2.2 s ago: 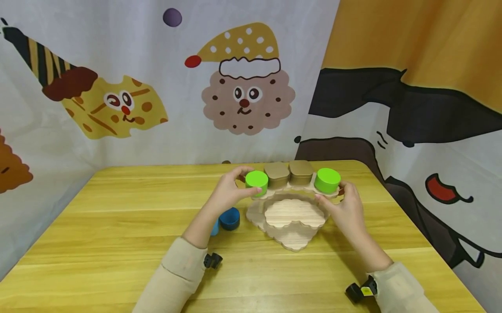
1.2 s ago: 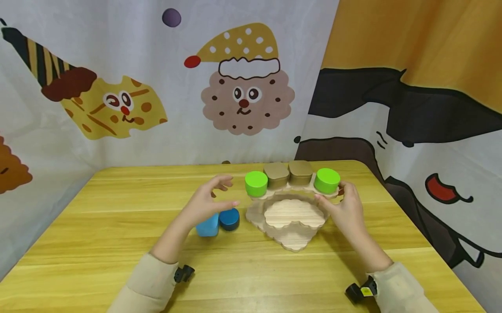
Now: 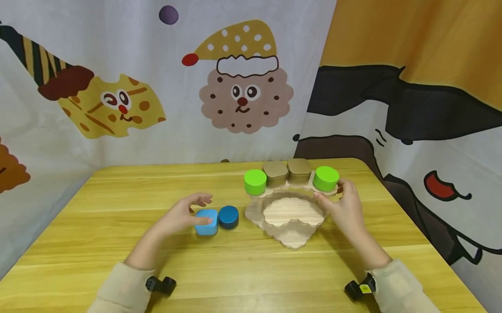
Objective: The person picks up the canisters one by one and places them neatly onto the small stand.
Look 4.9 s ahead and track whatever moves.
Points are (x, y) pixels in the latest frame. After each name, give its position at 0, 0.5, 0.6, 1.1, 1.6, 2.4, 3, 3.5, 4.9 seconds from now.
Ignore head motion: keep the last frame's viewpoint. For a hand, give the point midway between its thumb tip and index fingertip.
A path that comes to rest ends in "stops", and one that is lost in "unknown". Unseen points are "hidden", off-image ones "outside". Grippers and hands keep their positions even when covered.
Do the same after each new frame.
light blue square canister: (206, 223) (205, 222) (205, 222) (205, 221) (207, 217) (224, 215) (250, 217) (276, 216) (305, 210)
left hand: (213, 209) (209, 219) (209, 220) (208, 219) (210, 215) (227, 214) (255, 215) (280, 216) (310, 207)

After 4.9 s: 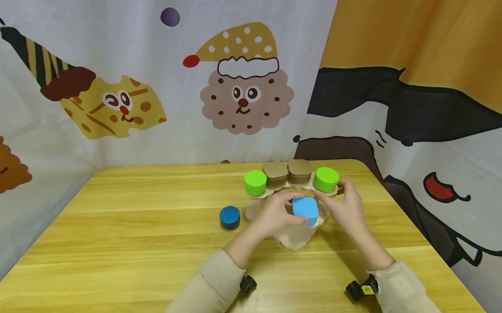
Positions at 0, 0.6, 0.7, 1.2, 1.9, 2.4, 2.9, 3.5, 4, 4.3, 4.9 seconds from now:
left hand: (309, 208) (314, 206) (314, 206) (315, 206) (304, 210) (284, 216) (262, 221) (239, 210) (233, 211) (232, 213) (232, 215)

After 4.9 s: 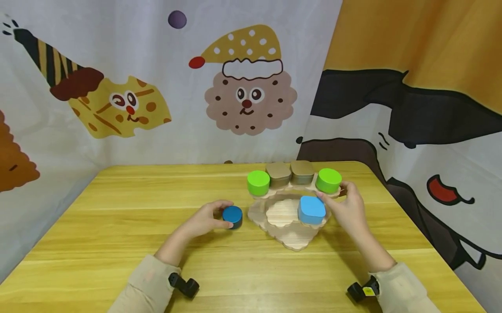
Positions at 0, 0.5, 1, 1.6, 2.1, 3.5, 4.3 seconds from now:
dark blue round canister: (232, 217) (234, 217) (239, 218) (251, 220) (262, 222) (284, 212) (285, 209)
left hand: (234, 215) (236, 216) (241, 215) (253, 219) (264, 221) (287, 211) (288, 206)

